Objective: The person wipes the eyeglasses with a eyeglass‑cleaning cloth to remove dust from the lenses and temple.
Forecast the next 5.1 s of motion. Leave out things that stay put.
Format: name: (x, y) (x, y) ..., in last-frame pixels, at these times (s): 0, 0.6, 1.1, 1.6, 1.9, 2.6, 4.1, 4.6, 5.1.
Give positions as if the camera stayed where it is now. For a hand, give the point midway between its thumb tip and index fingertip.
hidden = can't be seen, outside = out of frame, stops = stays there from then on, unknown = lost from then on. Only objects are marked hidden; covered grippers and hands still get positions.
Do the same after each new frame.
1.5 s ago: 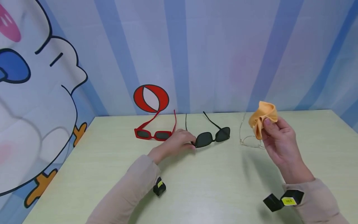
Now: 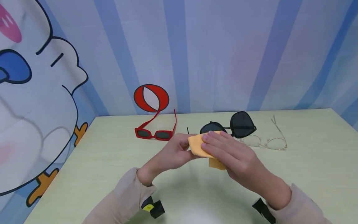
black sunglasses: (227, 128) (227, 140) (223, 131) (220, 132) (218, 131) (222, 137) (219, 130) (223, 136) (216, 130)
orange cleaning cloth: (207, 148) (214, 147) (204, 153) (209, 157) (215, 155) (212, 146) (206, 157) (209, 145) (208, 155)
left hand: (204, 146) (200, 154) (199, 146) (195, 146) (192, 149) (198, 156) (194, 145) (198, 152) (192, 147)
right hand: (206, 147) (211, 143) (204, 149) (209, 151) (215, 147) (210, 139) (206, 149) (207, 138) (209, 148)

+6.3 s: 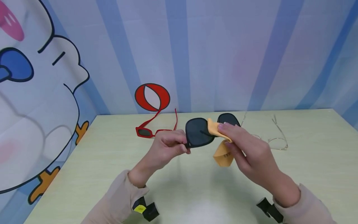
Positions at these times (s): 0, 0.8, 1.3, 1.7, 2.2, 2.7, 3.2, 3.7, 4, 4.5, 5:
orange cleaning cloth: (222, 142) (228, 146) (234, 141) (234, 135) (229, 133) (223, 143) (226, 138) (232, 133) (229, 133) (228, 133) (221, 138)
left hand: (188, 143) (181, 137) (182, 146) (188, 153) (192, 153) (189, 149) (188, 152) (187, 150) (189, 152) (187, 150) (186, 146)
right hand: (219, 135) (224, 138) (231, 130) (231, 124) (225, 123) (219, 134) (223, 127) (228, 121) (224, 122) (224, 121) (219, 131)

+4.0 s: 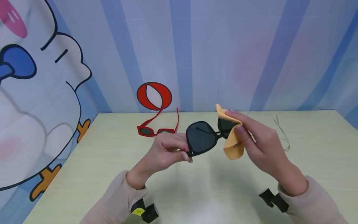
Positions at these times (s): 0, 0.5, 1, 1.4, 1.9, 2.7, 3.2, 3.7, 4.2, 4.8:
black sunglasses: (217, 133) (216, 132) (213, 129) (214, 131) (216, 130) (219, 132) (216, 128) (202, 144) (195, 140) (195, 141)
orange cleaning cloth: (232, 133) (231, 133) (225, 138) (236, 137) (223, 135) (231, 134) (227, 150) (220, 164) (228, 140) (209, 157)
left hand: (191, 152) (190, 149) (189, 145) (186, 146) (189, 144) (189, 141) (199, 135) (207, 137) (199, 133) (197, 133)
right hand: (227, 122) (227, 121) (222, 131) (233, 130) (222, 136) (228, 132) (221, 135) (210, 147) (224, 136) (209, 150)

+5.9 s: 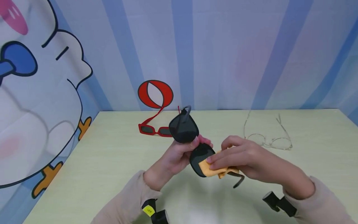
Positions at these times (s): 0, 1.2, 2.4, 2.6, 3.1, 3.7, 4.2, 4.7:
black sunglasses: (195, 143) (202, 144) stops
orange cleaning cloth: (216, 168) (216, 164) (219, 159) (217, 157) (212, 159) (213, 160) (211, 166) (211, 164)
right hand: (212, 163) (211, 161) (216, 154) (214, 154) (210, 157) (211, 159) (211, 169) (214, 164)

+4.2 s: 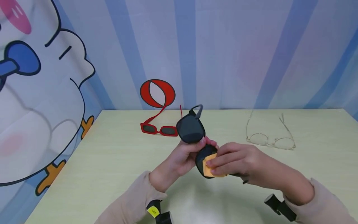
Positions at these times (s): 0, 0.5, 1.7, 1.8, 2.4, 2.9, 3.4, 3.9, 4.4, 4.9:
black sunglasses: (202, 144) (204, 142) (207, 146) (207, 146) (207, 147) (209, 153) (209, 158) (211, 162) stops
orange cleaning cloth: (213, 166) (213, 164) (219, 176) (220, 176) (215, 173) (228, 148) (206, 141) (206, 139) (208, 144) (200, 138)
left hand: (204, 137) (207, 134) (208, 139) (208, 140) (209, 140) (214, 144) (216, 149) (218, 152) (216, 151) (218, 155)
right hand: (213, 169) (216, 164) (222, 176) (223, 176) (218, 172) (226, 147) (212, 144) (212, 140) (213, 147) (208, 143)

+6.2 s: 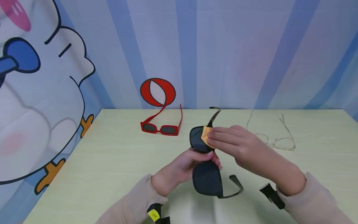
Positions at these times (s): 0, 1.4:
black sunglasses: (206, 157) (201, 150)
orange cleaning cloth: (207, 136) (230, 148)
left hand: (213, 148) (206, 141)

